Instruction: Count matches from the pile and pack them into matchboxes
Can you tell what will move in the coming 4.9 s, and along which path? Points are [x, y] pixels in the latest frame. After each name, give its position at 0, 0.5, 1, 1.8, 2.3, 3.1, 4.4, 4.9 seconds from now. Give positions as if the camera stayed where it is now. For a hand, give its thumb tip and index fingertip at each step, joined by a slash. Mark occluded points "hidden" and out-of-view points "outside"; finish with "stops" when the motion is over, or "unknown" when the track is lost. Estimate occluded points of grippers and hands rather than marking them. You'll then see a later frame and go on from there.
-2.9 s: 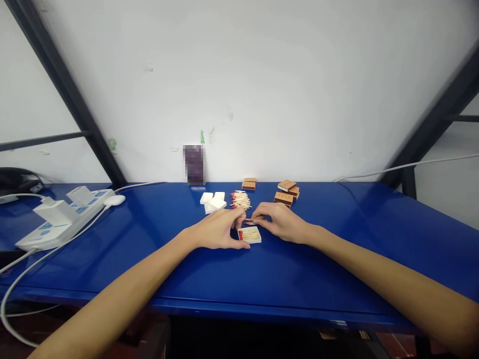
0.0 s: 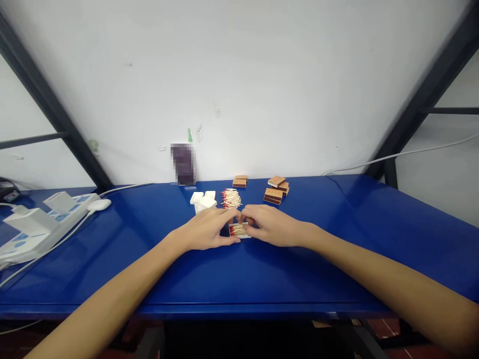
brown matchbox sleeve: [274, 193] [272, 193] [267, 199] [254, 223] [243, 230] [247, 210] [240, 179] [240, 179]
left hand: [239, 239]/[238, 224] [237, 231]/[245, 224] [236, 233]/[244, 215] [239, 239]/[243, 215] [243, 250]/[241, 225] [234, 224]/[231, 212] [221, 207]/[222, 203] [224, 212]/[227, 208]
right hand: [245, 227]/[246, 228] [272, 197]/[270, 189] [268, 204]/[264, 197] [259, 231]/[250, 220] [245, 239]/[240, 228] [245, 218]/[240, 208] [243, 210]/[238, 209] [240, 208]/[241, 209]

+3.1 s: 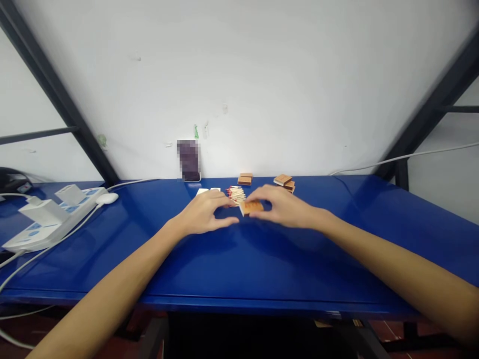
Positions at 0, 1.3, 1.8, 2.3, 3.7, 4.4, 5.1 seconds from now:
brown matchbox sleeve: [252, 207] [246, 176] stops
small bunch of red-tipped matches: hidden hidden hidden [237, 202] [242, 212] stops
left hand: [238, 220]/[235, 208] [226, 203]/[227, 199] [229, 208]/[231, 205] [231, 205]/[231, 201] [225, 200]/[218, 210] [225, 204]/[224, 210] [228, 216]/[232, 216]
right hand: [250, 214]/[245, 205] [247, 207]/[243, 206] [244, 205]/[246, 206] [240, 202]/[243, 205] [243, 211]/[237, 208] [244, 212]/[239, 213] [243, 213]/[240, 213]

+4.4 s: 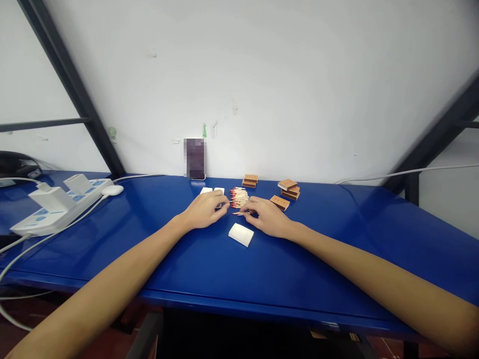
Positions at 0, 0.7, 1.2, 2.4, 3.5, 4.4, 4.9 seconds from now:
left hand: [228, 205]/[226, 210] [230, 217]/[234, 217] [228, 208]/[231, 208] [228, 211]/[235, 209] [229, 214]/[235, 213] [228, 210]/[232, 206] [228, 210]/[233, 207]

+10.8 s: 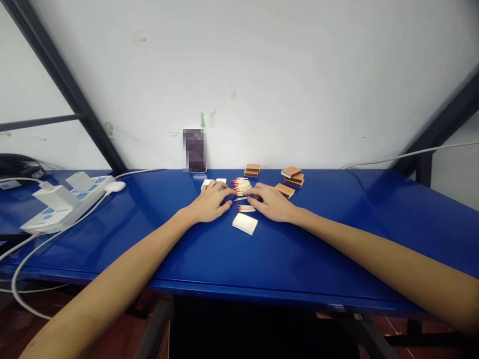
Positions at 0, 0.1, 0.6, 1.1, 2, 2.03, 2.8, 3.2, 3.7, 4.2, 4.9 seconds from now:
right hand: [249, 197]/[242, 195] [249, 197]/[241, 196] [249, 200]/[241, 194] [249, 199]/[242, 196] [248, 196]/[240, 193] [248, 196]/[240, 194] [248, 198]/[241, 196] [248, 198]/[242, 196] [249, 198]/[241, 196] [250, 197]/[241, 197] [249, 196]/[253, 198]

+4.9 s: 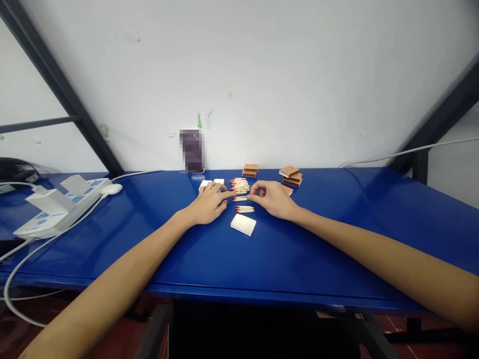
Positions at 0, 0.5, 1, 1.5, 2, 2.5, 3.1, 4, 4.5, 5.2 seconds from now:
left hand: [226, 201]/[238, 194] [227, 201]/[238, 195] [227, 202]/[237, 195] [235, 206]/[243, 201] [231, 203]/[248, 199] [228, 201]/[240, 196] [232, 207]/[245, 205] [227, 201]/[235, 193] stops
right hand: [248, 196]/[252, 198] [249, 194]/[242, 195] [247, 196]/[240, 194] [247, 198]/[243, 199] [248, 198]/[242, 199] [249, 199]/[245, 201] [248, 199]/[244, 201] [249, 195]/[243, 196] [247, 197]/[241, 195] [246, 196]/[238, 193]

